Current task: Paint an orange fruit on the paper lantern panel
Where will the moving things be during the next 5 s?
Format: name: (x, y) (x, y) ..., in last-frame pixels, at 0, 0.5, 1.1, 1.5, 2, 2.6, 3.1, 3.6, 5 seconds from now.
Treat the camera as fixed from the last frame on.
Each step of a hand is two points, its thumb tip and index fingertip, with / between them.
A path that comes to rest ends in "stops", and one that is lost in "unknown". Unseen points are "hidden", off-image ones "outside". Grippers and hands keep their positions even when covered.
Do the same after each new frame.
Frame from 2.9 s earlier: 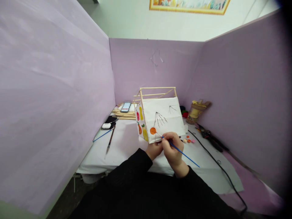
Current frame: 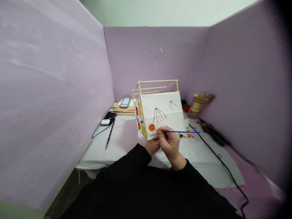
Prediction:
blue paintbrush: (177, 131) (188, 130) (202, 124) (201, 125) (199, 126) (202, 125) stops
right hand: (160, 132)/(157, 132) (168, 129)/(166, 129) (195, 129)/(193, 128) (194, 129)/(192, 128) (193, 129)/(191, 128) (192, 127)/(192, 128) (192, 126)/(193, 130) (191, 126)/(193, 130) (193, 128)/(192, 128)

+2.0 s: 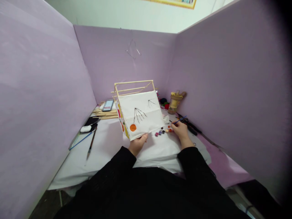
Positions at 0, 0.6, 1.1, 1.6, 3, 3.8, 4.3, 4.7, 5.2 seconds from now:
blue paintbrush: (177, 121) (179, 120) (179, 120) (179, 120) (178, 119) (170, 133) (160, 130) (158, 129) (157, 130)
left hand: (146, 134)/(145, 142) (146, 134)/(145, 141) (146, 134)/(146, 142) (146, 134)/(145, 142) (146, 134)/(146, 141) (147, 134)/(148, 136) unknown
right hand: (173, 125)/(171, 124) (172, 123)/(172, 124) (171, 122)/(173, 125) (171, 122)/(173, 125) (172, 124)/(172, 124) (151, 129)/(149, 127) (142, 132)/(142, 133) stops

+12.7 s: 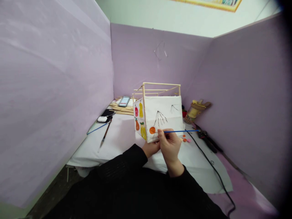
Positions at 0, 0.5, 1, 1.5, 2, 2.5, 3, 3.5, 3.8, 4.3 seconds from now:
blue paintbrush: (177, 131) (181, 134) (177, 132) (180, 134) (177, 132) (180, 133) (178, 132) (186, 138) (183, 144) (183, 136)
left hand: (164, 140)/(164, 137) (163, 140)/(166, 137) (163, 139)/(164, 136) (164, 139)/(165, 136) (164, 140)/(163, 136) (164, 140)/(163, 135) (163, 140)/(162, 134) (164, 138)/(166, 135) (163, 138)/(164, 131) (164, 140)/(165, 137)
right hand: (160, 130)/(160, 135) (162, 131)/(162, 134) (159, 131)/(160, 135) (161, 131)/(161, 134) (160, 131)/(160, 134) (161, 131)/(161, 134) (161, 131)/(160, 134) (165, 131)/(164, 131) stops

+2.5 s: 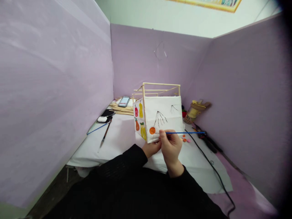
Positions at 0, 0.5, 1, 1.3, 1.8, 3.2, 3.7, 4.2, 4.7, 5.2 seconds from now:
blue paintbrush: (180, 133) (178, 133) (186, 138) (183, 144) (183, 136) (179, 140) (177, 140) stops

